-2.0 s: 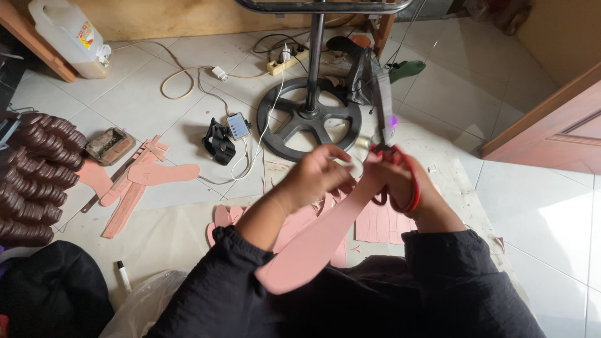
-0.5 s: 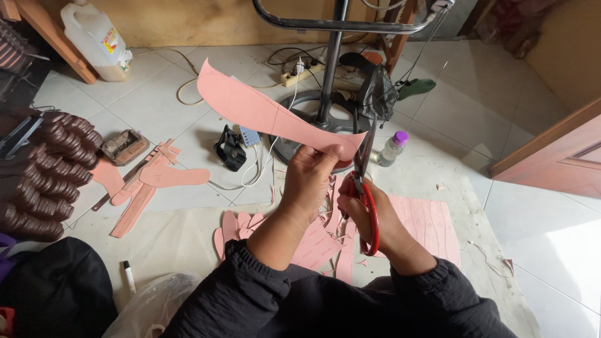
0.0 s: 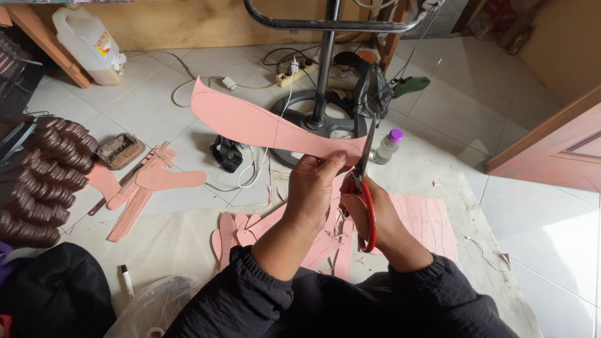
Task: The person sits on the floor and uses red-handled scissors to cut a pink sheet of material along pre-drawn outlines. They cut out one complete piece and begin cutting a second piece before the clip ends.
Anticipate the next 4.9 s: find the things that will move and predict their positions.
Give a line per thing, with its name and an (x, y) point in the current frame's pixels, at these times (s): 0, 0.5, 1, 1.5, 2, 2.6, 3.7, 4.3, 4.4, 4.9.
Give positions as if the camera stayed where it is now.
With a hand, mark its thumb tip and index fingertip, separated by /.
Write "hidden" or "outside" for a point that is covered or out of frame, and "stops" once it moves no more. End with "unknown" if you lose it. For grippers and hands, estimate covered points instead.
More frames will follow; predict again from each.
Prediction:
red-handled scissors: (360, 177) (362, 179) (362, 180) (362, 182) (363, 182) (363, 182) (352, 189) (351, 191) (351, 190) (337, 195)
pink insole-shaped piece: (277, 131) (274, 141) (270, 129) (270, 127) (270, 120) (278, 104) (290, 93) (292, 92) (292, 91) (286, 103)
left hand: (340, 154)/(346, 153) (344, 155)/(350, 152) (337, 151)/(344, 146) (335, 152)/(345, 148) (334, 153)/(344, 147) (327, 145)/(339, 145) (324, 142)/(327, 147) (320, 143)/(326, 145) (320, 143)/(327, 145) (299, 128)/(306, 131)
right hand: (346, 199)/(344, 194) (352, 196)/(352, 198) (355, 199)/(358, 202) (356, 201)/(360, 205) (361, 205)/(364, 208) (357, 200)/(361, 209) (348, 212)/(346, 214) (349, 214)/(347, 217) (349, 213)/(348, 217) (336, 221)/(341, 223)

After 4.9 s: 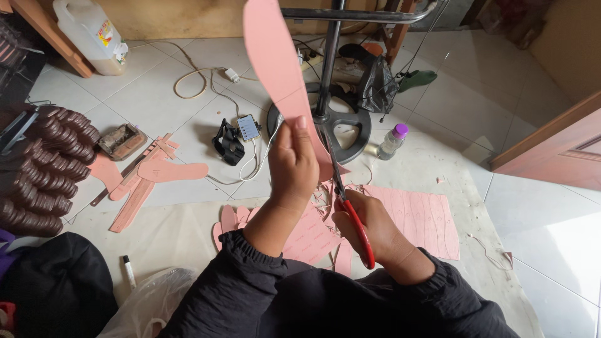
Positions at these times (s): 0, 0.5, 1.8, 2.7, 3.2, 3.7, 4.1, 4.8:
red-handled scissors: (340, 190) (345, 192) (344, 192) (350, 193) (346, 192) (346, 190) (350, 190) (381, 168)
pink insole-shaped piece: (289, 95) (301, 96) (310, 101) (316, 108) (310, 108) (312, 108) (318, 111) (328, 113)
left hand: (303, 121)/(309, 124) (313, 124)/(318, 127) (313, 131)/(321, 142) (320, 137)/(328, 146) (315, 136)/(322, 147) (318, 137)/(326, 148) (321, 140)/(329, 150) (324, 145)/(336, 155)
right hand: (338, 216)/(343, 218) (342, 218)/(344, 220) (341, 216)/(342, 220) (342, 211)/(342, 219) (340, 212)/(341, 219) (340, 213)/(341, 220) (343, 209)/(342, 216) (359, 180)/(348, 182)

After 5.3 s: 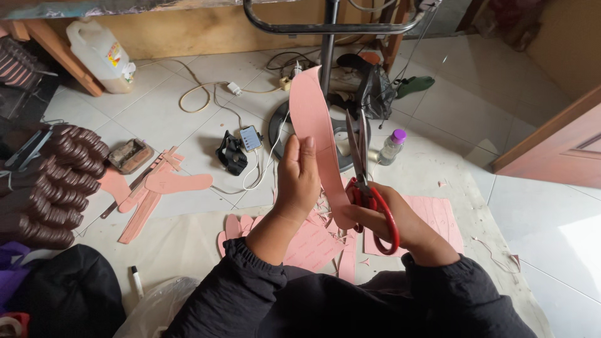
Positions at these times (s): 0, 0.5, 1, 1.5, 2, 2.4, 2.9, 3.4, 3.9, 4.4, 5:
red-handled scissors: (362, 182) (390, 164) (406, 158) (397, 161) (339, 194) (337, 196) (340, 196) (349, 192) (353, 191) (352, 191) (347, 192)
pink insole-shaped piece: (321, 148) (336, 152) (330, 146) (328, 172) (317, 149) (315, 148) (313, 145) (323, 139) (324, 138) (320, 138) (319, 145)
left hand: (310, 140)/(315, 149) (329, 152)/(328, 154) (314, 154)/(333, 142) (322, 152)/(321, 164) (306, 140)/(313, 149) (305, 140)/(308, 148) (307, 144)/(313, 149) (321, 153)/(329, 166) (324, 154)/(335, 159) (321, 155)/(331, 161) (318, 155)/(327, 168)
right hand: (349, 209)/(350, 206) (375, 163)/(367, 183) (404, 157)/(376, 168) (371, 175)/(369, 177) (321, 226)/(325, 204) (320, 225)/(327, 214) (337, 221)/(338, 220) (339, 217)/(339, 216) (337, 213)/(345, 223) stops

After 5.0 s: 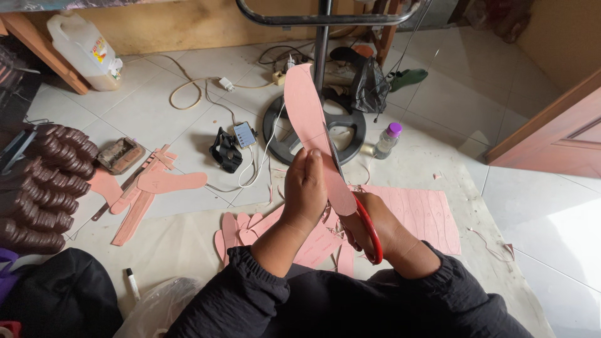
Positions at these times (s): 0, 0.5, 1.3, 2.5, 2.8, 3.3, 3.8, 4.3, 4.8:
pink insole-shaped piece: (316, 140) (307, 146) (317, 155) (313, 157) (314, 167) (322, 169) (320, 169) (318, 168) (330, 174)
left hand: (316, 150)/(325, 163) (297, 144)/(306, 152) (303, 143)/(308, 153) (295, 140)/(302, 148) (287, 133)/(293, 145) (295, 137)/(297, 151) (293, 137)/(294, 150) (293, 136)/(295, 149) (304, 141)/(308, 153)
right hand: (335, 205)/(343, 220) (335, 211)/(343, 223) (339, 216)/(344, 229) (330, 215)/(339, 229) (330, 218)/(333, 224) (336, 220)/(345, 230) (334, 222)/(346, 232) (333, 218)/(340, 229) (339, 210)/(346, 221)

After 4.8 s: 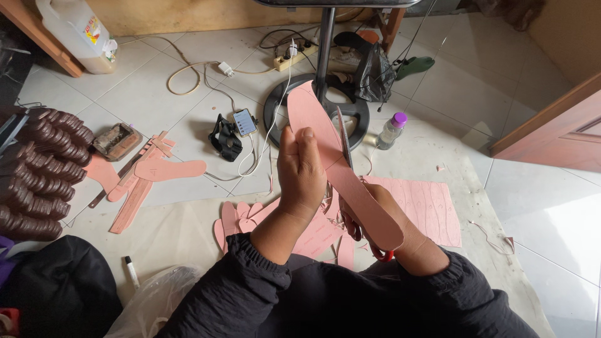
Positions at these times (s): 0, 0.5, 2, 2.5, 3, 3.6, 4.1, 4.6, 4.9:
red-handled scissors: (353, 177) (348, 177) (356, 170) (357, 170) (363, 171) (358, 170) (368, 170) (369, 170) (358, 174)
pink insole-shaped piece: (334, 164) (330, 165) (343, 170) (344, 172) (352, 179) (349, 176) (358, 186) (357, 186) (347, 186)
left hand: (308, 130)/(312, 143) (304, 131)/(309, 143) (316, 139)/(318, 152) (322, 139)/(325, 149) (329, 145)/(333, 154) (325, 145)/(328, 154) (337, 150)/(338, 161) (338, 151)/(340, 162) (326, 144)/(329, 149)
right hand: (342, 202)/(349, 213) (341, 204)/(349, 216) (354, 198)/(358, 209) (349, 196)/(353, 207) (350, 199)/(354, 204) (347, 192)/(352, 209) (352, 199)/(356, 204) (356, 208)/(362, 210) (350, 206)/(352, 199)

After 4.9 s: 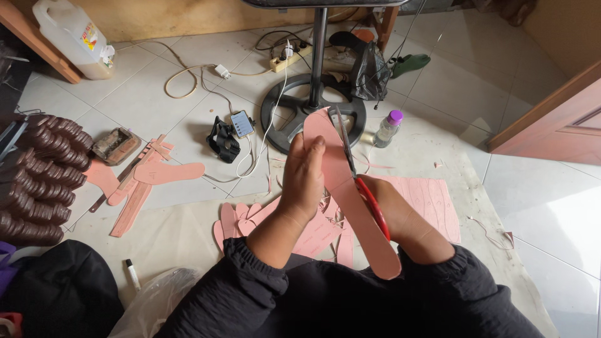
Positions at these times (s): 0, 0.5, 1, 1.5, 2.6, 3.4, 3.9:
pink insole-shaped piece: (343, 184) (350, 192) (335, 182) (345, 193) (343, 192) (329, 204) (337, 201)
left hand: (320, 143)/(324, 148) (328, 144)/(330, 153) (313, 136)/(317, 139) (327, 143)/(326, 151) (322, 141)/(322, 151) (331, 149)/(331, 156) (333, 148)/(341, 147)
right hand: (346, 204)/(349, 197) (346, 207)/(348, 196) (342, 204)/(345, 196) (351, 196)/(349, 194) (343, 196)/(345, 202) (355, 193)/(351, 203) (356, 192)/(353, 204)

